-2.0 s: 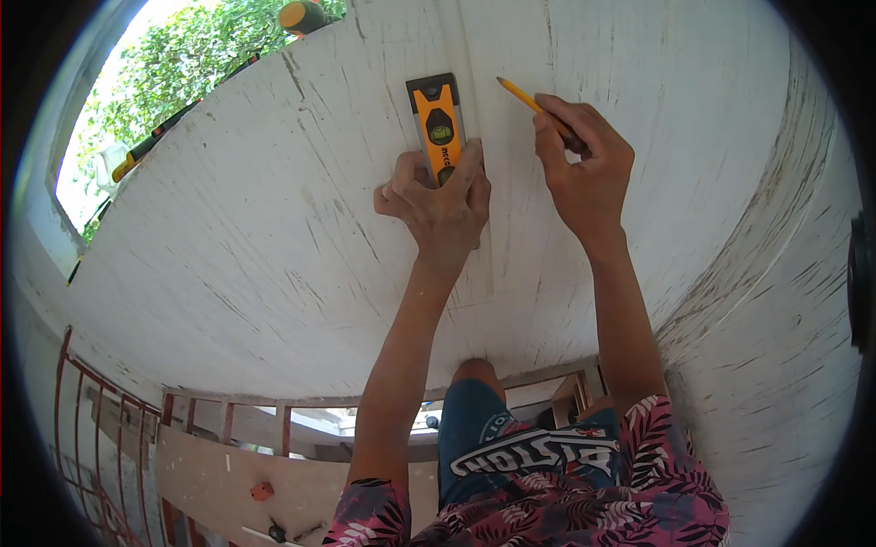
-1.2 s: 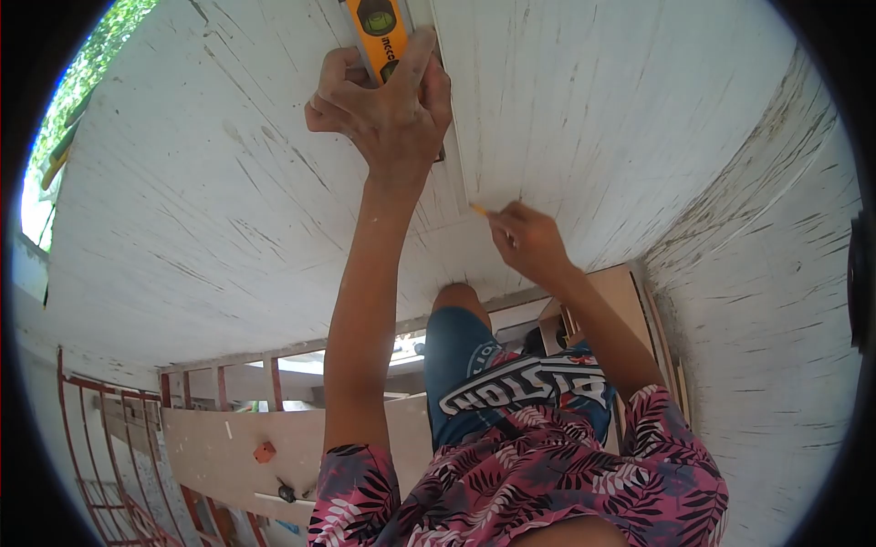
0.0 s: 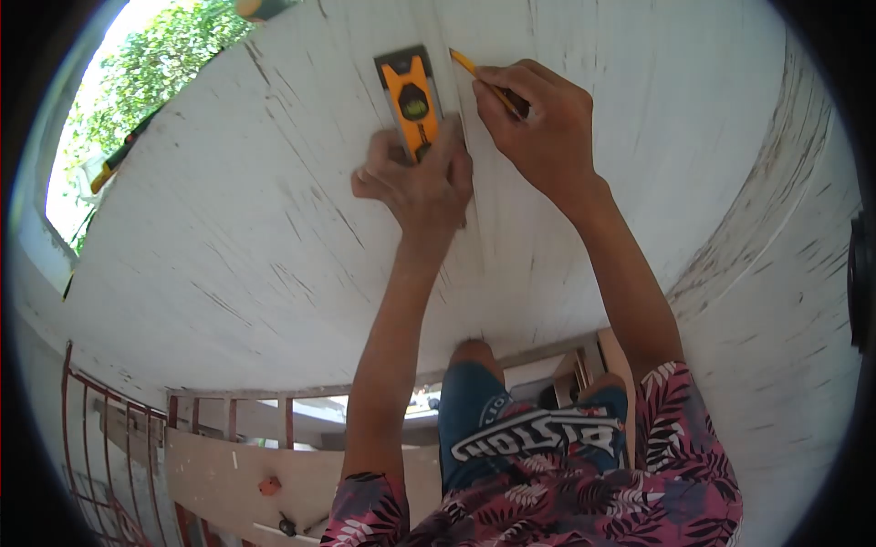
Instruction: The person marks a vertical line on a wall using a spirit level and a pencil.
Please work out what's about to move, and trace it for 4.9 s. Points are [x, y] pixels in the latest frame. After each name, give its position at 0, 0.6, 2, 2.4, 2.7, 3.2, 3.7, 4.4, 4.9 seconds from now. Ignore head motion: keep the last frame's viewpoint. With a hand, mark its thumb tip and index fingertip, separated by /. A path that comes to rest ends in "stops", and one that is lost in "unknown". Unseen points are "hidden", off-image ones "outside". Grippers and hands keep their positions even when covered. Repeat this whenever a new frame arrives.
yellow pencil: [486, 82] [502, 259] [493, 32] [483, 1] outside [489, 113] [519, 243] outside [499, 216]
right hand: [482, 89]/[480, 80] [500, 265]/[500, 258] [487, 34]/[488, 18] [475, 2]/outside outside [489, 119]/[489, 107] [521, 258]/[517, 250] outside [499, 223]/[498, 217]

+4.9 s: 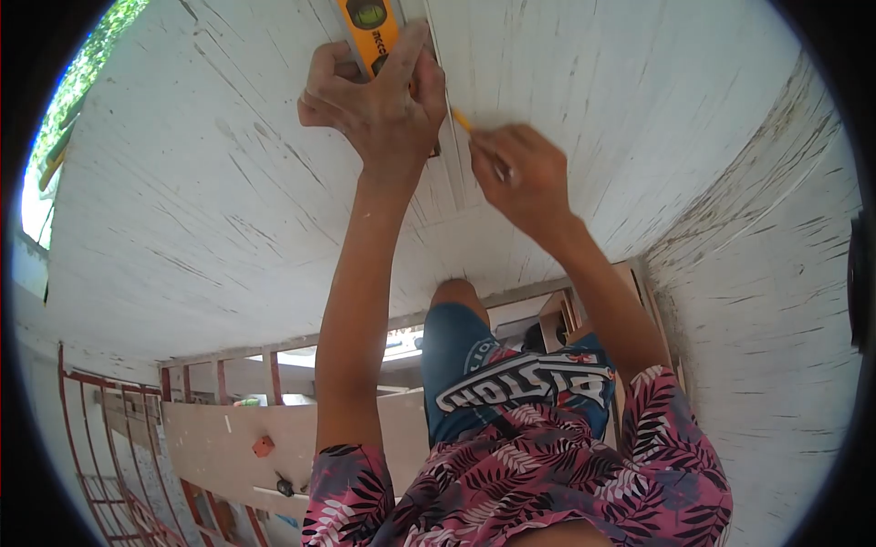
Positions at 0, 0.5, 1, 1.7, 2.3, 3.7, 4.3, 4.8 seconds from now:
yellow pencil: [479, 141] [507, 236] [477, 139] [470, 127] [511, 63] outside hidden hidden
right hand: [479, 149]/[478, 142] [509, 249]/[509, 232] [452, 140]/[469, 124] [442, 129]/[460, 129] [466, 59]/[482, 60] outside unknown

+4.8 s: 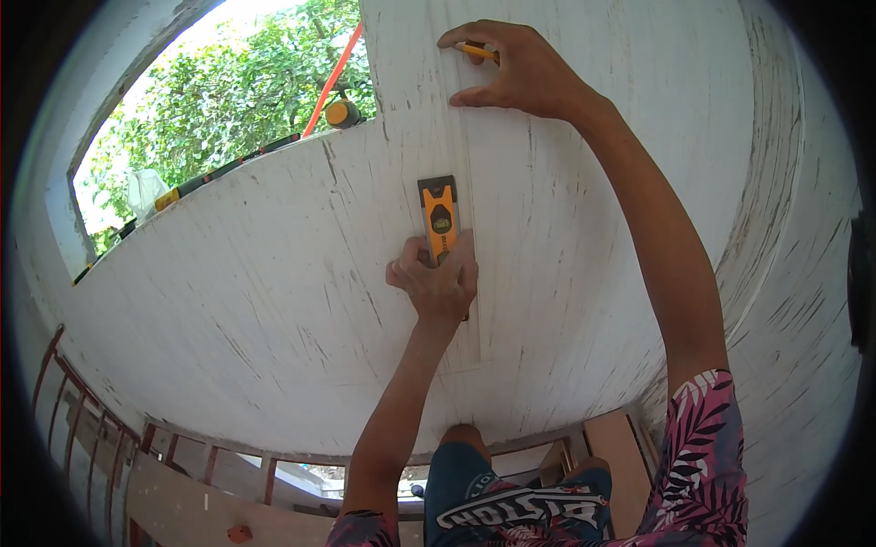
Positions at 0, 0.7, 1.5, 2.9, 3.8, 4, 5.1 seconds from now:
yellow pencil: [479, 52] [476, 58] [494, 58] [512, 59] [527, 77] [529, 76] hidden
right hand: [456, 99]/[449, 46] [459, 107]/[451, 51] [476, 107]/[465, 37] [490, 107]/[480, 43] [486, 107]/[499, 60] [486, 102]/[500, 59] unknown

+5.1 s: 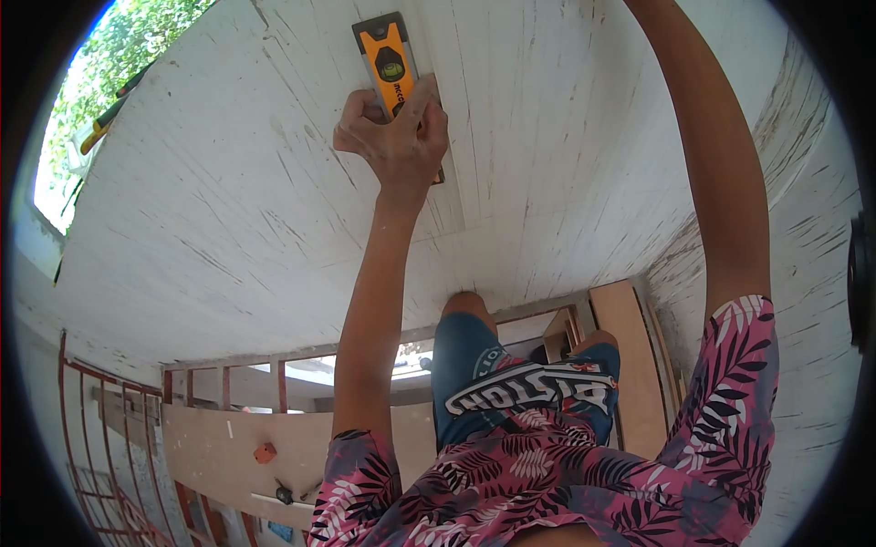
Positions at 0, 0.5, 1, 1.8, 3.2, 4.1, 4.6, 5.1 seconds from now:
yellow pencil: hidden [554, 35] [481, 188] [487, 192] [483, 195] [482, 197] [511, 221] [484, 237]

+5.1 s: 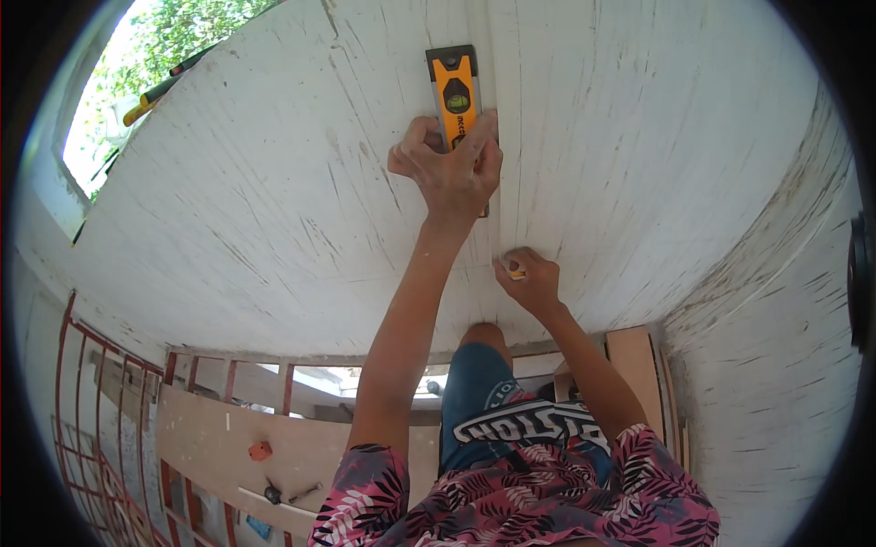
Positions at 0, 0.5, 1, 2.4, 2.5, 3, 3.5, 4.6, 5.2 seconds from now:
yellow pencil: [516, 273] [513, 273] [514, 274] [513, 273] [514, 273] [514, 275] [513, 274] [564, 54] [524, 68]
right hand: [498, 264]/[509, 260] [500, 262]/[506, 260] [500, 261]/[507, 261] [501, 260]/[508, 262] [501, 259]/[508, 262] [499, 260]/[507, 261] [500, 260]/[509, 262] [552, 54]/[551, 40] [522, 71]/[518, 66]

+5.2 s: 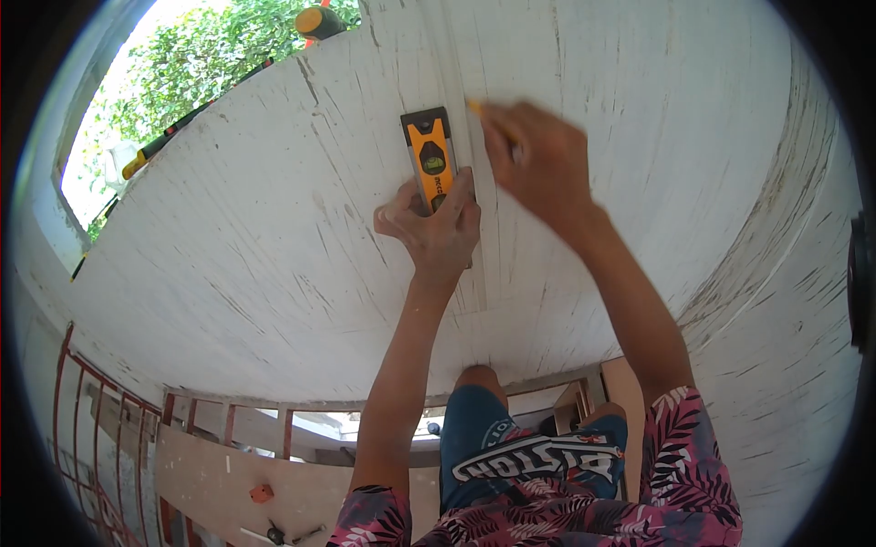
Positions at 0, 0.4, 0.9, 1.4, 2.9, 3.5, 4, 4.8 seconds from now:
yellow pencil: [493, 126] [529, 179] [514, 236] [503, 275] [509, 59] [492, 29] [506, 87] [501, 293]
right hand: [492, 129]/[488, 124] [521, 180]/[517, 165] [482, 37]/[480, 34] [504, 279]/[501, 271] [499, 64]/[500, 60] [483, 30]/[487, 27] [501, 90]/[508, 93] [505, 299]/[504, 296]

